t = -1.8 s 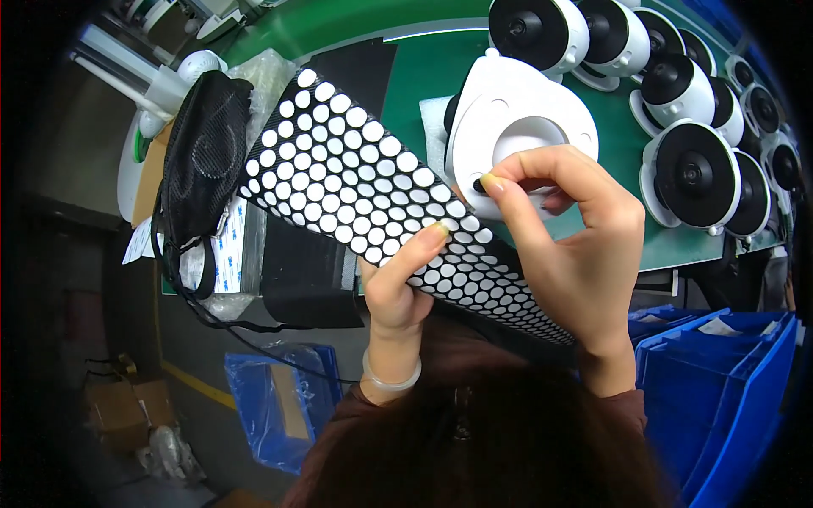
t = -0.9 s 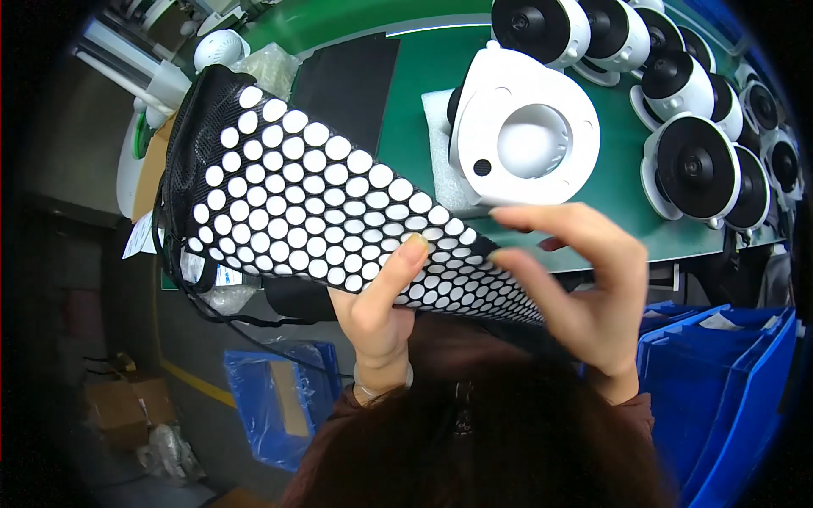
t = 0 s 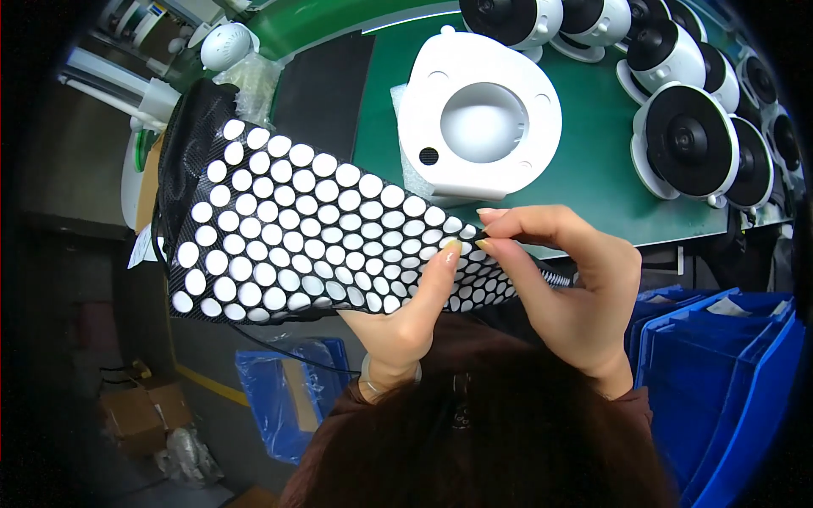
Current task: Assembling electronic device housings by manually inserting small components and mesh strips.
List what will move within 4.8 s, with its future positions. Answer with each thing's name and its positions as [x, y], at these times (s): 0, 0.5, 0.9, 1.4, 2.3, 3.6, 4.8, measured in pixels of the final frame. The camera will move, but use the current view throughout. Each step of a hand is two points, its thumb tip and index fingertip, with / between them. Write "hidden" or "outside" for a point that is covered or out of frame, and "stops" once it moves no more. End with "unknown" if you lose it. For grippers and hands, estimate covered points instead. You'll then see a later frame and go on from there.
black sheet with white dots: [343, 241] [345, 220] [357, 196] [357, 194] [334, 227] [320, 207] [352, 172]
small black round pad: hidden [501, 232] [529, 178] [533, 173] [537, 164] stops
small black round pad: hidden hidden hidden hidden hidden [478, 226] [552, 109]
left hand: [451, 251]/[385, 205] [447, 236]/[369, 187] [442, 216]/[398, 174] [443, 213]/[402, 177] [412, 244]/[364, 209] [426, 224]/[372, 187] [432, 202]/[388, 158]
right hand: [506, 245]/[508, 226] [523, 233]/[527, 221] [552, 178]/[554, 165] [551, 174]/[552, 164] [502, 245]/[503, 228] [502, 235]/[513, 227] [572, 108]/[573, 107]

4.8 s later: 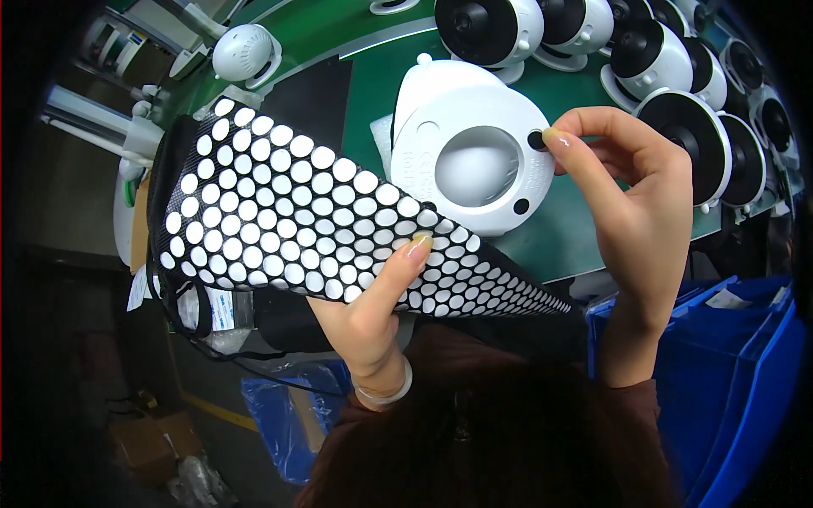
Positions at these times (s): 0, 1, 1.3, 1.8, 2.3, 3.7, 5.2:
black sheet with white dots: [337, 226] [323, 275] [323, 275] [324, 269] [318, 270] [330, 200] [290, 265]
white round device housing: [471, 150] [471, 150] [471, 150] [471, 150] [471, 150] [471, 150] outside
small black round pad: hidden hidden hidden hidden [474, 272] [438, 136] hidden
left hand: [420, 250]/[372, 207] [395, 284]/[351, 254] [400, 285]/[355, 254] [406, 277]/[360, 246] [400, 279]/[349, 239] [416, 243]/[395, 194] [310, 273]/[325, 252]
right hand: [558, 139]/[559, 135] [493, 291]/[496, 275] [491, 289]/[497, 271] [490, 284]/[496, 266] [495, 276]/[499, 268] [473, 127]/[479, 110] outside

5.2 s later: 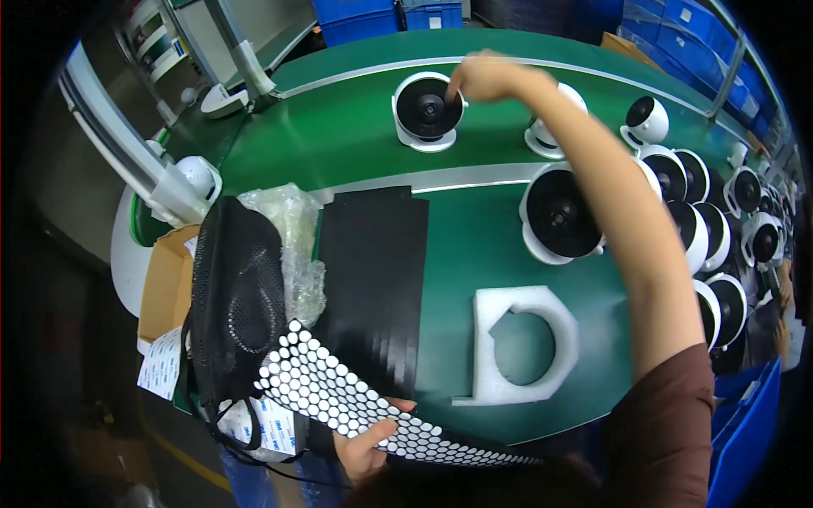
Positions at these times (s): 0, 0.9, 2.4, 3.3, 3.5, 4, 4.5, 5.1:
black sheet with white dots: [362, 409] [416, 431] [468, 466] [452, 450] [449, 441] [458, 431] [434, 446] [443, 454]
white round device housing: [427, 110] [519, 144] hidden hidden hidden hidden hidden hidden
white round device housing: [556, 119] [570, 326] [559, 403] stops
small black round pad: hidden hidden [543, 470] [538, 478] [539, 448] [526, 433] stops
left hand: [389, 422]/[395, 399] [475, 463]/[429, 360] [502, 477]/[478, 458] [472, 456]/[436, 435] [464, 466]/[443, 410] [479, 478]/[471, 394] [453, 465]/[422, 427] [474, 467]/[432, 441]
right hand: [489, 91]/[472, 87] [601, 273]/[563, 255] [549, 461]/[556, 458] [553, 466]/[557, 466] [560, 434]/[562, 434] [549, 418]/[552, 417] [553, 457]/[557, 450] [537, 459]/[546, 455]

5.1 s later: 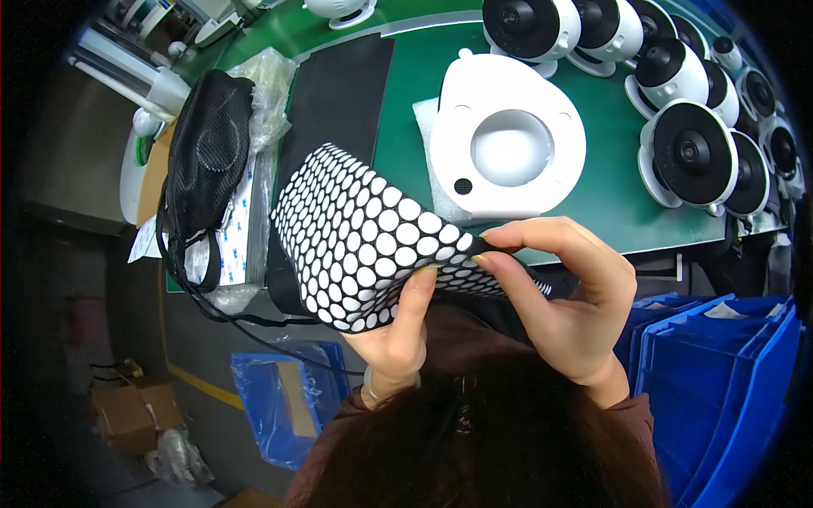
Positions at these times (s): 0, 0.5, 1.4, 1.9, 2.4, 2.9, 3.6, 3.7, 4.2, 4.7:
black sheet with white dots: [381, 248] [393, 249] [386, 244] [407, 204] [407, 205] [376, 217] [378, 237] [380, 240] [380, 222] [385, 214]
small black round pad: hidden hidden [484, 231] [465, 111] [458, 117] [458, 125] stops
left hand: [425, 277]/[367, 227] [441, 269]/[385, 224] [439, 261]/[390, 224] [432, 246]/[406, 167] [440, 250]/[406, 180] [407, 246]/[363, 196] [425, 261]/[357, 207] [429, 264]/[362, 208] [449, 249]/[415, 208] [450, 230]/[410, 193]
right hand: [501, 258]/[509, 240] [503, 252]/[514, 233] [504, 246]/[509, 239] [508, 113]/[515, 105] [503, 117]/[516, 112] [541, 176]/[537, 134] [508, 255]/[524, 235] [511, 254]/[528, 234] [518, 232]/[531, 227] [581, 179]/[594, 151]

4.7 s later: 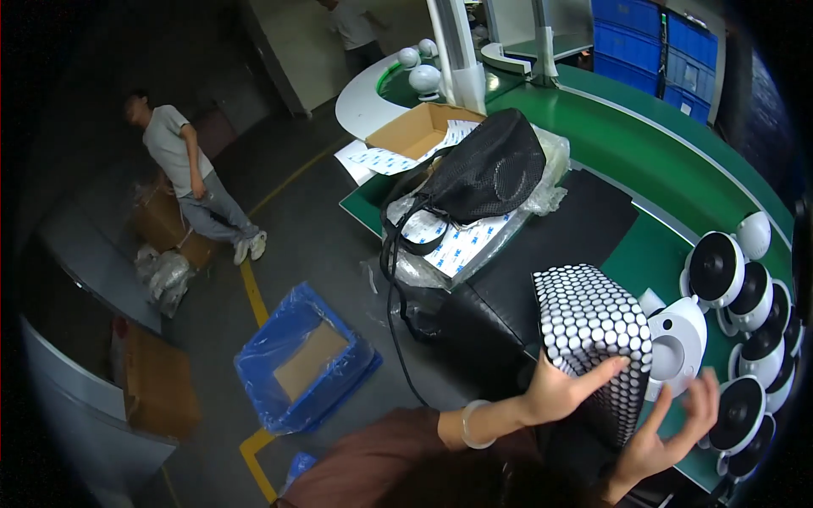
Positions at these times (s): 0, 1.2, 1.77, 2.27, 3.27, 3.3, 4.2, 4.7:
black sheet with white dots: [597, 330] [588, 345] [587, 347] [606, 349] [591, 344] [591, 343] [593, 347] [595, 349]
small black round pad: hidden [640, 391] [641, 386] [686, 370] stops
left hand: [616, 364]/[619, 332] [594, 379]/[592, 327] [598, 378]/[596, 333] [603, 345]/[610, 308] [594, 358]/[596, 319] [593, 361]/[595, 318] [595, 371]/[597, 324] [601, 370]/[601, 324]
right hand: [681, 386]/[696, 376] [640, 404]/[655, 399] [642, 397]/[658, 395] [693, 376]/[694, 374] [641, 401]/[656, 393] stops

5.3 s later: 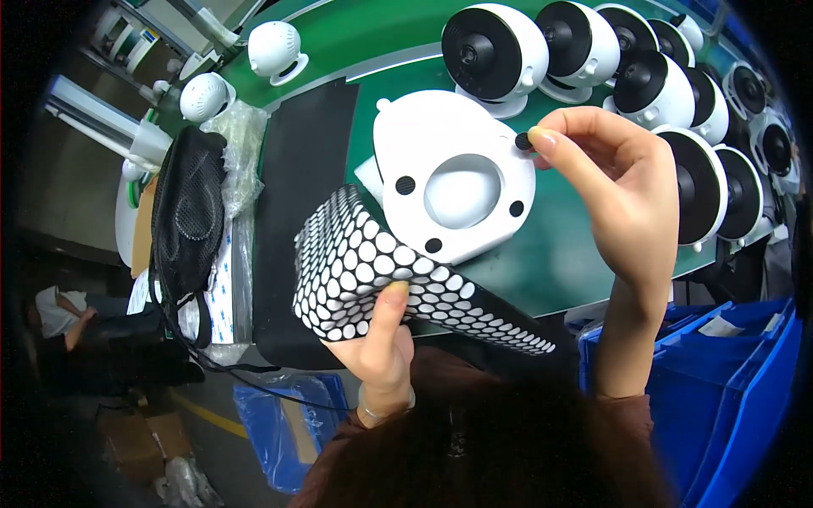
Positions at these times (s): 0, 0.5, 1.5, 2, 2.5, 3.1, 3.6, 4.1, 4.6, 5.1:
black sheet with white dots: [387, 273] [387, 262] [382, 256] [381, 254] [377, 248] [316, 276] [322, 277] [323, 281] [307, 277] [384, 256]
white round device housing: [455, 175] [455, 175] [455, 175] [455, 175] [455, 175] [228, 48] [256, 64] [272, 51] stops
white round device housing: [206, 98] [206, 98] [206, 98] [206, 98] [206, 98] [206, 98] [206, 98] outside [83, 110] [403, 167]
small black round pad: [523, 141] [513, 136] [506, 146] [504, 144] [507, 142] hidden hidden hidden hidden hidden
left hand: [392, 289]/[356, 244] [401, 280]/[362, 237] [398, 273]/[366, 236] [398, 267]/[370, 236] [394, 263]/[367, 231] [347, 327]/[326, 272] [353, 333]/[342, 344] [360, 349]/[339, 301] [327, 303]/[301, 264] [377, 262]/[348, 227]
right hand: [546, 140]/[540, 140] [529, 136]/[533, 131] [525, 138]/[525, 138] [522, 135]/[529, 135] [498, 117]/[492, 102] [214, 34]/[225, 27] [289, 72]/[291, 72] [335, 33]/outside outside [443, 110]/[434, 95]

